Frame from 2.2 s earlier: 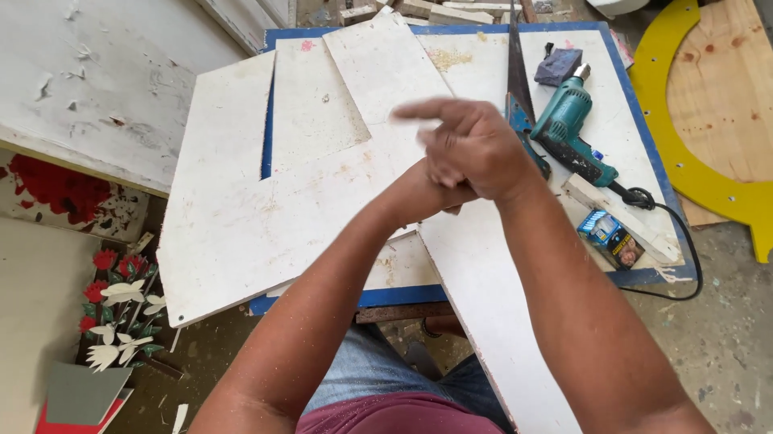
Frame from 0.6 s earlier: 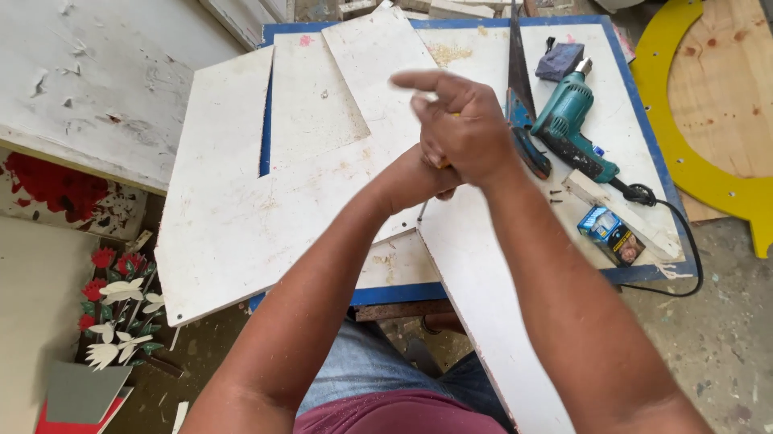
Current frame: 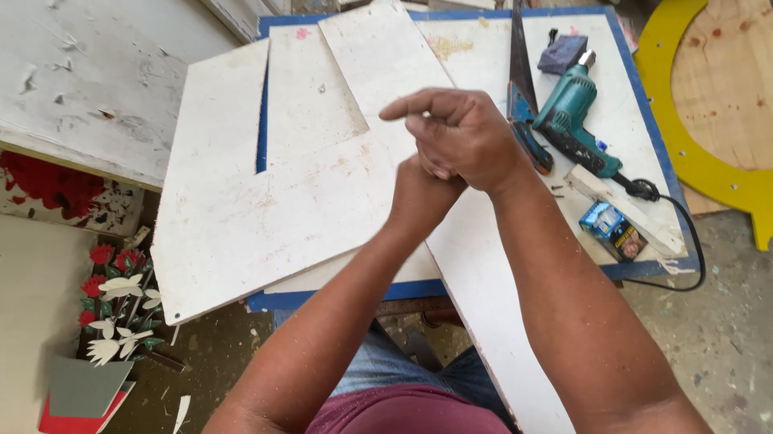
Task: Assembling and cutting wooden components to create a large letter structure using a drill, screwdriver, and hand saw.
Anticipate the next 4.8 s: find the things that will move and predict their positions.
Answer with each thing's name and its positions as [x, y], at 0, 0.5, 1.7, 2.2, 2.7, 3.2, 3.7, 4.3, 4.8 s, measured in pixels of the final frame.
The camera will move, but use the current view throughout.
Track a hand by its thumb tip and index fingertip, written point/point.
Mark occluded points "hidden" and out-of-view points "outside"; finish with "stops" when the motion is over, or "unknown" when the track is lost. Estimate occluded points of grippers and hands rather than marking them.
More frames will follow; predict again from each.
orange-handled screwdriver: [441, 170] [442, 175] [431, 178] [447, 176] [442, 176] [437, 175] [432, 174] [424, 160] [417, 148]
left hand: [455, 173]/[449, 185] [467, 178]/[463, 175] [451, 176]/[448, 183] [468, 169]/[468, 155] [462, 160]/[451, 180] [452, 163]/[446, 178] [463, 175]/[443, 178] [470, 187]/[459, 184] [472, 176]/[452, 169]
right hand: [411, 116]/[387, 103] [396, 136]/[367, 119] [407, 116]/[380, 94] [405, 151]/[372, 129] [458, 89]/[436, 82] [427, 98]/[399, 86] [393, 161]/[349, 129] [459, 97]/[435, 85] [381, 153]/[353, 145]

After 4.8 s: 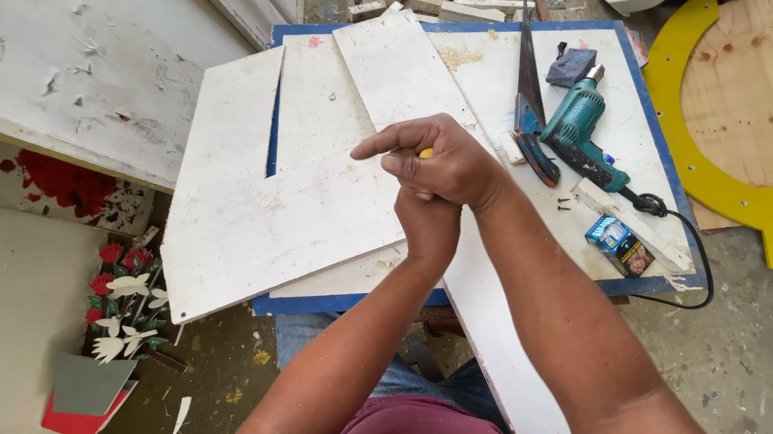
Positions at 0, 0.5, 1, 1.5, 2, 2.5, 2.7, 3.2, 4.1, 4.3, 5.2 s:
orange-handled screwdriver: [426, 158] [458, 163] [460, 158] [475, 164] [464, 150] [454, 136] [455, 147] [458, 172] [554, 222] [555, 229] [574, 234]
left hand: [480, 188]/[460, 180] [478, 207]/[467, 188] [481, 204]/[470, 190] [488, 204]/[473, 205] [474, 174]/[460, 194] [473, 178]/[458, 188] [459, 180]/[445, 197] [464, 216]/[452, 188] [415, 252]/[432, 218] [416, 253]/[431, 223] [349, 247]/[366, 246]
right hand: [391, 163]/[364, 154] [419, 153]/[412, 146] [407, 160]/[382, 144] [419, 167]/[392, 144] [471, 113]/[447, 96] [416, 141]/[388, 123] [420, 117]/[397, 109] [424, 159]/[424, 127] [555, 229]/[557, 215] [552, 231]/[554, 219] [612, 346]/[625, 364]

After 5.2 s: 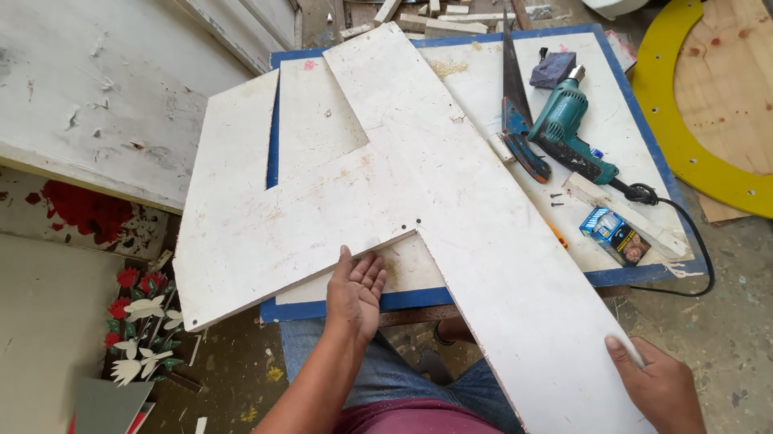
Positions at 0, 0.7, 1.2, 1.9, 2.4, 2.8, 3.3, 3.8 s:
large white wooden letter: [360, 183] [341, 19] [379, 49] [401, 86] [413, 47] [406, 20] [381, 45] [367, 32]
left hand: [344, 249]/[363, 250] [320, 41]/[290, 24] outside [405, 50]/[375, 32] [462, 244]/[424, 226] [384, 222]/[392, 227] [358, 221]/[344, 217] [420, 171]/[380, 152]
right hand: [611, 334]/[628, 353] [571, 280]/[557, 288] [579, 278]/[527, 250] [507, 307]/[517, 244] [541, 271]/[560, 218] [508, 275]/[519, 227] [456, 264]/[465, 223] [413, 248]/[426, 214]

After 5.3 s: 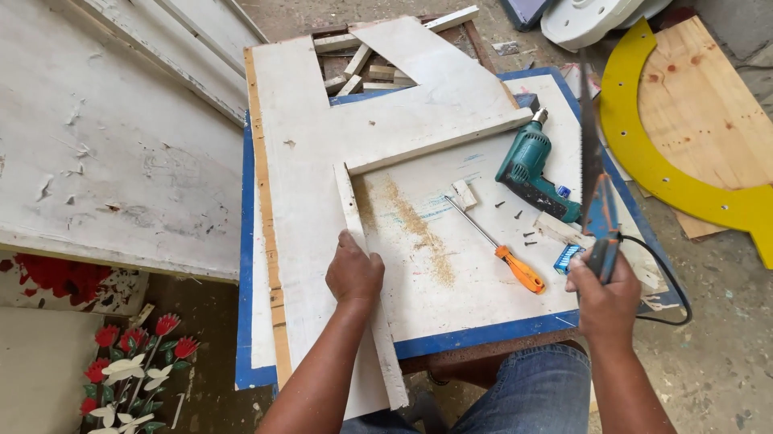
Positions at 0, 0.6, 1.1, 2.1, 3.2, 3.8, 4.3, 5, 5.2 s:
large white wooden letter: [342, 136] [342, 122] [283, 139] [358, 138] stops
blue-handled hand saw: [595, 187] [604, 193] [636, 203] [452, 208] [437, 216] stops
left hand: [368, 255]/[345, 234] [363, 238]/[338, 217] [311, 265]/[283, 240] [390, 254]/[365, 228] [403, 266]/[390, 232] [393, 268]/[385, 229] stops
right hand: [575, 261]/[576, 261] [592, 273]/[593, 278] [616, 286]/[616, 287] [469, 285]/[481, 269] [452, 288]/[464, 268] stops

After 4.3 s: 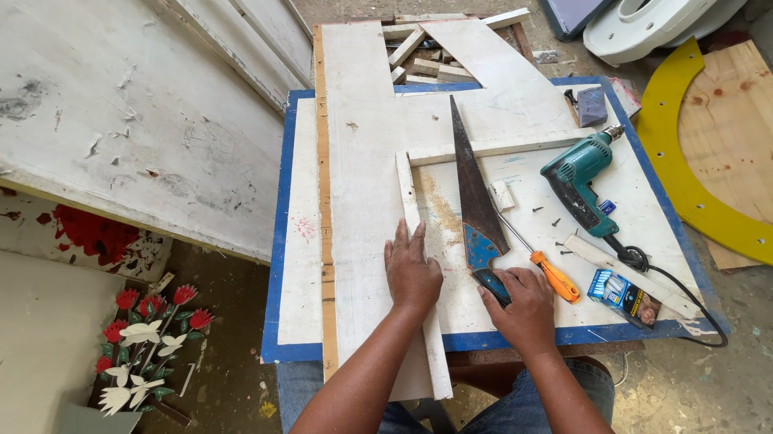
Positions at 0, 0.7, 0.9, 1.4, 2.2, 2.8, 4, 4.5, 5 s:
short white wood strip with red mark: [407, 48] [407, 48] [407, 48] [407, 48] [407, 48] [407, 48] [408, 17] [352, 281] [386, 387]
left hand: [427, 261]/[422, 223] [427, 261]/[422, 223] [426, 262]/[422, 223] [427, 261]/[422, 223] [427, 262]/[422, 224] [427, 164]/[411, 140] [401, 25]/[396, 43] [323, 305]/[325, 281] [350, 397]/[357, 373]

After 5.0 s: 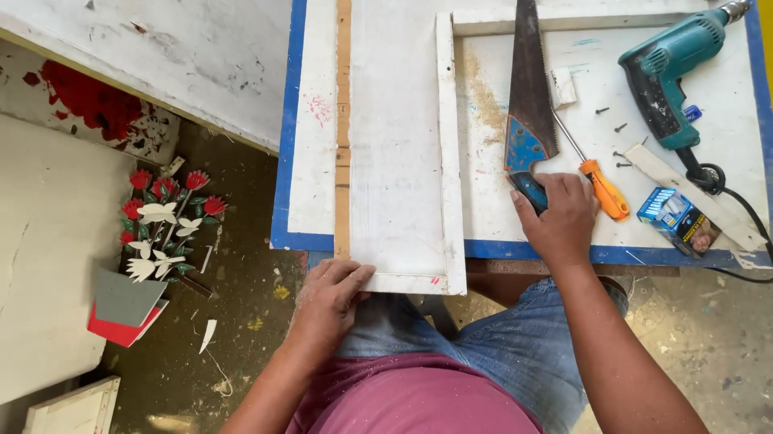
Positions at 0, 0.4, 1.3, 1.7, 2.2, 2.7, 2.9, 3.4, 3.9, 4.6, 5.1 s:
blue-handled hand saw: [529, 99] [528, 99] [531, 97] [533, 100] [527, 101] [521, 103] [520, 105] [519, 107] [525, 125] [527, 110] [527, 110]
short white wood strip with red mark: [402, 283] [388, 288] [389, 287] [388, 288] [402, 185] [508, 84] [505, 87] [494, 85] [481, 57] stops
left hand: [363, 289]/[372, 268] [354, 311]/[341, 261] [348, 296]/[329, 257] [368, 305]/[352, 266] [394, 222]/[384, 193] [509, 141]/[496, 110] [501, 140]/[494, 108] [508, 134]/[493, 116] [486, 141]/[502, 95] [438, 32]/[426, 6] [426, 53]/[421, 14]
right hand: [516, 195]/[536, 178] [516, 196]/[538, 179] [517, 194]/[538, 178] [517, 193]/[537, 177] [515, 197]/[535, 180] [513, 199]/[534, 182] [515, 196]/[534, 179] [513, 196]/[532, 179] [516, 198]/[536, 182] [493, 116]/[513, 80] outside

